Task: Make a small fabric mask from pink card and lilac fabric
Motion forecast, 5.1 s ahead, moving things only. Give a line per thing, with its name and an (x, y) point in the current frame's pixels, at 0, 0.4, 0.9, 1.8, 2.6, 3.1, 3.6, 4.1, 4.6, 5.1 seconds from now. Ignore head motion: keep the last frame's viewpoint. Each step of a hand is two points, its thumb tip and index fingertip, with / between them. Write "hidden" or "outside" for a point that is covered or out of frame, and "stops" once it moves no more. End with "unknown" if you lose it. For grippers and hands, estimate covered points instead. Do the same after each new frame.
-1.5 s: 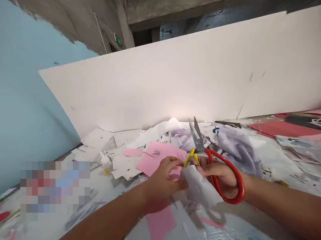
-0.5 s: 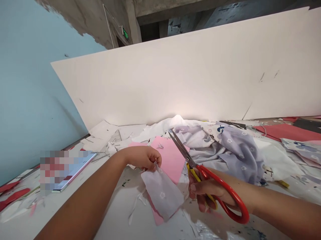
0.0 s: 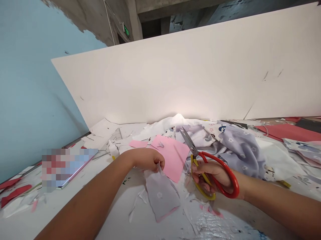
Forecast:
scissors with red and yellow handles: (200, 161) (200, 160) (200, 161) (201, 159) (203, 166) (221, 165) stops
small lilac fabric piece: (161, 194) (159, 204) (161, 206) (162, 204) (165, 174) (200, 166) (181, 163) (177, 169) (196, 177) (194, 175)
small pink card rectangle: hidden hidden hidden hidden hidden (200, 163) (201, 163) (196, 173) (191, 169) (185, 166)
left hand: (155, 170)/(160, 172) (159, 175)/(164, 181) (163, 178)/(167, 179) (155, 184)/(158, 175) (155, 158)/(157, 153) (188, 168)/(190, 175) (183, 156)/(181, 163) (182, 157)/(182, 164) (179, 155)/(178, 161) (175, 152)/(175, 154)
right hand: (195, 169)/(198, 181) (194, 167)/(199, 181) (194, 167)/(199, 180) (195, 168)/(200, 180) (209, 170)/(218, 174) (201, 155)/(195, 161) (199, 158)/(191, 155) (193, 167)/(186, 166) (194, 163)/(186, 166) (194, 167)/(189, 169)

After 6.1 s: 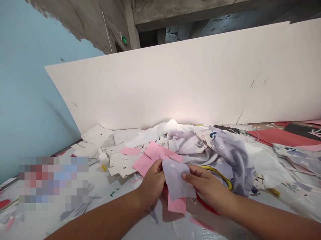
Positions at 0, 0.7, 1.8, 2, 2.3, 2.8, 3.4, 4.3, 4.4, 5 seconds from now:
scissors with red and yellow handles: (208, 174) (208, 174) (194, 163) (185, 166) (186, 163) (185, 164) (184, 166) (186, 170) (183, 171) (184, 172)
small lilac fabric piece: (178, 179) (176, 179) (161, 221) (161, 221) (161, 221) (161, 221) (161, 221) (161, 221) (161, 221) outside
small pink card rectangle: (176, 203) (183, 205) hidden hidden hidden hidden hidden outside stops
large white fabric: (160, 131) (160, 131) (160, 131) (160, 131) (160, 131) (159, 130) (158, 130) (154, 135) (154, 143) (147, 152)
left hand: (172, 171)/(172, 167) (169, 165)/(166, 161) (137, 150)/(138, 152) (130, 146)/(133, 144) (136, 144)/(135, 141) unknown
right hand: (183, 174)/(180, 176) (182, 176)/(185, 176) (197, 166)/(205, 171) (184, 165)/(190, 172) (184, 165)/(191, 169) (184, 172)/(190, 170) (183, 174)/(187, 172) (195, 177)/(194, 175) (196, 179)/(188, 170) outside/(149, 231)

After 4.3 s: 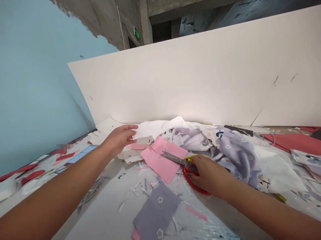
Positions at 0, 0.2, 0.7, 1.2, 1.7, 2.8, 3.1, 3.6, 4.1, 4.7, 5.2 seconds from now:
small lilac fabric piece: (157, 211) (157, 211) (150, 219) (172, 196) (180, 175) stops
small pink card rectangle: (136, 234) (136, 234) (136, 234) (136, 234) (149, 213) (139, 160) (137, 161) (139, 163) (141, 166) stops
large white fabric: (158, 128) (156, 135) (147, 143) (146, 141) (143, 143) (147, 136) (144, 138) (147, 138) stops
left hand: (138, 133)/(138, 128) (138, 158)/(138, 144) (135, 167)/(132, 160) (133, 167)/(133, 167) (134, 166)/(131, 160) (137, 167)/(129, 169) (136, 166)/(129, 168) (138, 169)/(131, 169) (139, 170)/(135, 168) (137, 179)/(138, 168) (138, 171)/(137, 170)
right hand: (196, 172)/(195, 170) (196, 173)/(189, 164) (150, 234)/(148, 209) (172, 185)/(169, 186) (170, 227)/(161, 211) (150, 152)/(154, 156) (146, 157)/(146, 166) (152, 159)/(156, 155) (155, 158)/(156, 154) (156, 158)/(157, 154) (155, 155)/(157, 156)

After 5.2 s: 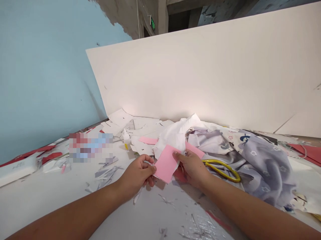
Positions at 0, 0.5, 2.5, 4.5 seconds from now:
large white fabric: (174, 136) (175, 136) (186, 115) (202, 134)
left hand: (156, 167)/(153, 165) (155, 164)/(151, 165) (185, 82)/(190, 71) (180, 110)/(181, 105)
right hand: (174, 152)/(174, 153) (174, 155)/(175, 154) (229, 89)/(207, 92) (275, 155)/(271, 170)

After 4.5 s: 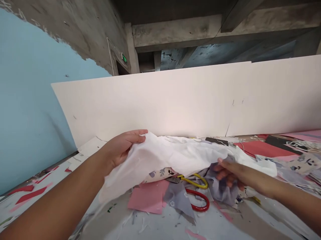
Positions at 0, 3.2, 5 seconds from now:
scissors with red and yellow handles: (187, 184) (202, 194) (234, 61)
large white fabric: (168, 155) (187, 186) (199, 118)
left hand: (145, 139)/(148, 133) (146, 178)/(148, 175) (161, 100)/(157, 95)
right hand: (216, 159)/(218, 171) (217, 186)/(216, 215) (214, 83)/(217, 81)

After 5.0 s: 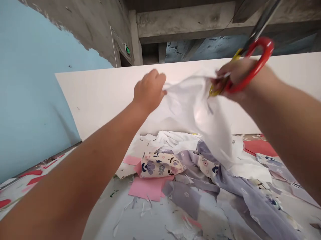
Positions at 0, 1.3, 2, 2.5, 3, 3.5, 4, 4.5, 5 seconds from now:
scissors with red and yellow handles: (246, 53) (184, 224) (171, 212) (172, 205) (169, 201) (167, 202) (168, 203) (166, 205) (167, 199)
large white fabric: (203, 113) (191, 157) (187, 157) (186, 155) (185, 154) stops
left hand: (165, 93)/(161, 88) (158, 173)/(149, 178) (152, 167)/(150, 180) (164, 174)/(162, 193) (160, 177)/(161, 191) (161, 176)/(161, 189) (161, 177)/(161, 192) (160, 179)/(160, 191) (161, 180)/(160, 194)
right hand: (222, 77)/(226, 75) (185, 202)/outside (175, 197)/(164, 234) (175, 194)/(166, 225) (172, 189)/(160, 221) (171, 193)/(162, 223) (170, 195)/(164, 228) (169, 192)/(158, 227) (172, 188)/(157, 216)

